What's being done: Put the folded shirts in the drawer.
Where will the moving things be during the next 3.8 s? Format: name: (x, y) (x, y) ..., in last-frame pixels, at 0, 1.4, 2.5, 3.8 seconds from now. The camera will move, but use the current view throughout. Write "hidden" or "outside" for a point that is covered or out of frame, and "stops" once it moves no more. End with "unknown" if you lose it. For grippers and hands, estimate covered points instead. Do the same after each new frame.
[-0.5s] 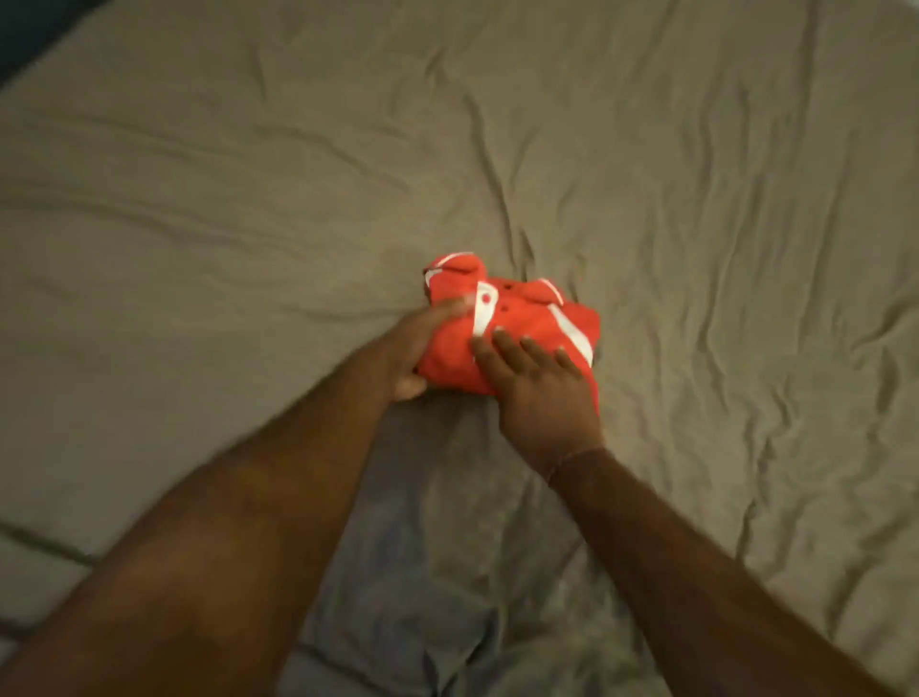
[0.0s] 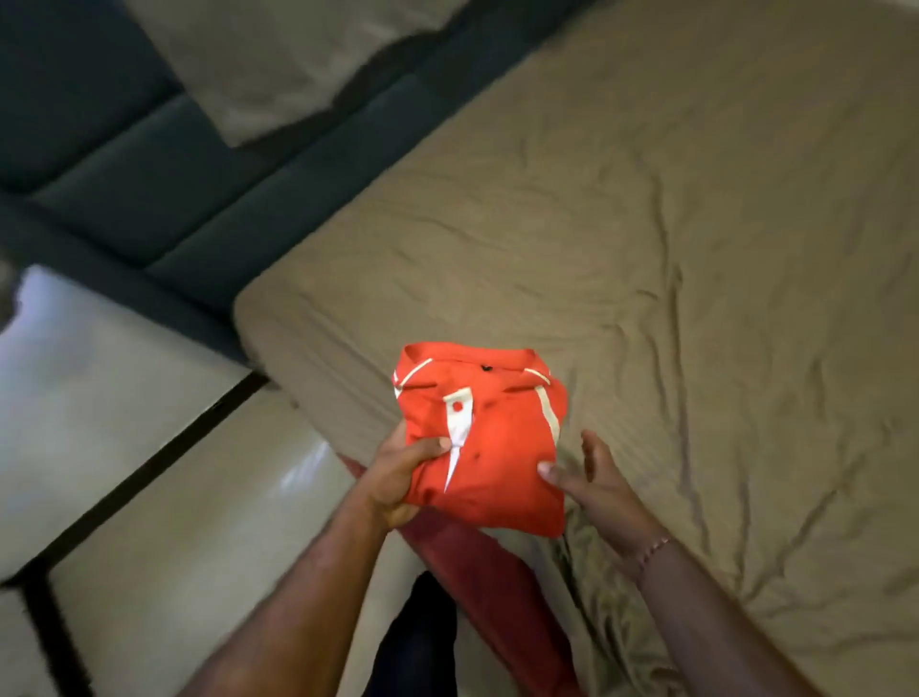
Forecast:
folded red polo shirt with white trim: (481, 435) hidden outside hidden

